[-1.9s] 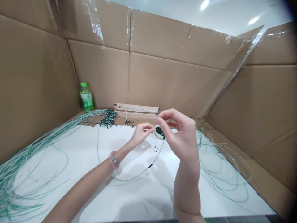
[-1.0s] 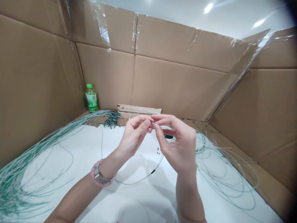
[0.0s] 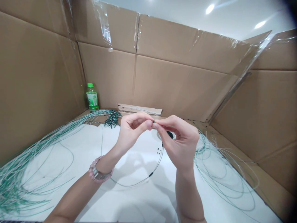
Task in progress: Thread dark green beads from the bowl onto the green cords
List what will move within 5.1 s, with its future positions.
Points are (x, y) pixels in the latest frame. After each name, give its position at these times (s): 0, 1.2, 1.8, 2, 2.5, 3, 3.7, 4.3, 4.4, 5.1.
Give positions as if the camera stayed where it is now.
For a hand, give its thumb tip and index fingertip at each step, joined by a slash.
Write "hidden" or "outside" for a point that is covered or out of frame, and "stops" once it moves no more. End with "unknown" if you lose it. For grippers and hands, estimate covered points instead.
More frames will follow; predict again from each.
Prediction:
green cord with threaded beads: (134, 185) (133, 181) (133, 181) (132, 182) (127, 183) (130, 188) (142, 182) (146, 177) (146, 177) (133, 180)
right hand: (157, 125)/(154, 127) (160, 125)/(155, 127) (159, 125)/(155, 127) (157, 126)/(155, 126) (155, 126)/(153, 126) (158, 126)/(154, 128) (165, 125)/(163, 130) (169, 121)/(167, 124) (169, 120)/(167, 123) (157, 123)/(156, 130)

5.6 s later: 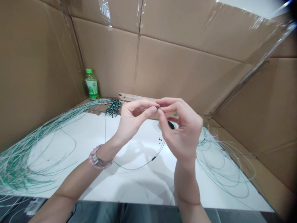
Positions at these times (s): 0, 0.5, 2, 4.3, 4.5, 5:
green cord with threaded beads: (135, 169) (134, 170) (124, 177) (171, 176) (153, 179) (134, 195)
dark green bead: (158, 108) (153, 104) (157, 107) hidden hidden hidden
dark green bead: hidden hidden hidden hidden (147, 135) (139, 141)
left hand: (157, 109)/(158, 107) (153, 104)/(152, 104) (159, 109)/(156, 109) unknown
right hand: (161, 112)/(159, 116) (167, 109)/(164, 104) (161, 111)/(157, 111) (185, 117)/(183, 124) (164, 121)/(163, 127) (147, 140)/(146, 143)

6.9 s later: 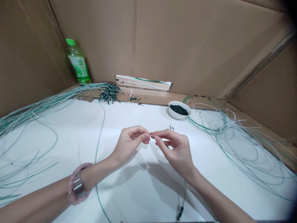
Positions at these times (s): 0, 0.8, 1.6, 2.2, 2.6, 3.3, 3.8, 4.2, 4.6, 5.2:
green cord with threaded beads: (184, 199) (185, 200) (182, 204) (139, 222) (144, 207) (149, 202) (150, 210) outside outside outside
dark green bead: hidden hidden hidden hidden hidden hidden (168, 127) (155, 131) stops
left hand: (151, 134)/(150, 138) (151, 139)/(152, 142) (150, 136)/(151, 140) (148, 131)/(148, 135) (165, 128)/(165, 125) (171, 127)/(169, 129) (170, 128)/(167, 129) (156, 131)/(154, 132) (156, 132)/(154, 135) (157, 133)/(156, 133)
right hand: (156, 138)/(152, 138) (156, 141)/(153, 145) (153, 140)/(151, 140) (159, 131)/(156, 129) (183, 116)/(181, 117) (185, 117)/(184, 119) (177, 121)/(177, 124) (162, 136)/(163, 139) stops

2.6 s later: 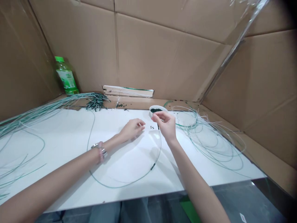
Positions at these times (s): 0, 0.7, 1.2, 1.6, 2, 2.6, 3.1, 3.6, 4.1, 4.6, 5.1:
green cord with threaded beads: (123, 186) (127, 182) (127, 187) (123, 202) (121, 200) stops
dark green bead: hidden hidden (146, 126) (134, 129) stops
left hand: (145, 127)/(146, 125) (151, 127)/(150, 129) (147, 126)/(146, 128) (134, 128)/(133, 130) (134, 129)/(133, 132) (134, 130)/(134, 130) (136, 131)/(136, 129) (136, 132)/(135, 130) (136, 131)/(134, 128) stops
right hand: (153, 115)/(153, 116) (155, 116)/(155, 117) (149, 119)/(150, 122) (138, 131)/(138, 133) (136, 132)/(137, 133) (137, 132)/(137, 133) (138, 132)/(138, 133) (137, 134)/(137, 134) (138, 133)/(138, 134) (138, 134)/(137, 134) (137, 130)/(138, 132)

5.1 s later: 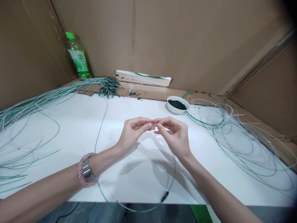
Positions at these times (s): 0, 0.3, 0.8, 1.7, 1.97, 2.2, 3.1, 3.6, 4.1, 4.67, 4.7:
left hand: (154, 124)/(154, 122) (155, 125)/(155, 123) (153, 127)/(154, 127) (152, 125)/(152, 129) (153, 125)/(153, 128) (154, 127)/(153, 125) (152, 125)/(152, 126) (152, 125)/(153, 126) (153, 127)/(154, 128) (151, 126)/(151, 128) (151, 126)/(151, 128)

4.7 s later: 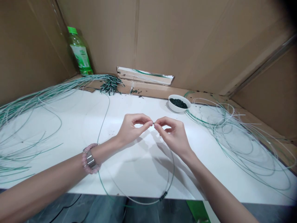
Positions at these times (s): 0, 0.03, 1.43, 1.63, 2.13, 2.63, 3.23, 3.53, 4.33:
green cord with threaded beads: (139, 204) (139, 204) (139, 199) (137, 196) (142, 180) (147, 178) (145, 189) (142, 196) (141, 201)
left hand: (153, 123)/(152, 125) (153, 123)/(152, 125) (147, 113)/(146, 117) (148, 114)/(147, 118) (163, 113)/(163, 113) (170, 119)/(170, 122) (159, 120)/(157, 120) (155, 120)/(153, 119) (155, 121)/(151, 118)
right hand: (156, 125)/(153, 127) (155, 125)/(153, 127) (159, 123)/(158, 126) (159, 118)/(155, 119) (181, 105)/(178, 107) (185, 105)/(180, 103) (167, 114)/(167, 116) (160, 118)/(160, 122) (157, 122)/(158, 124)

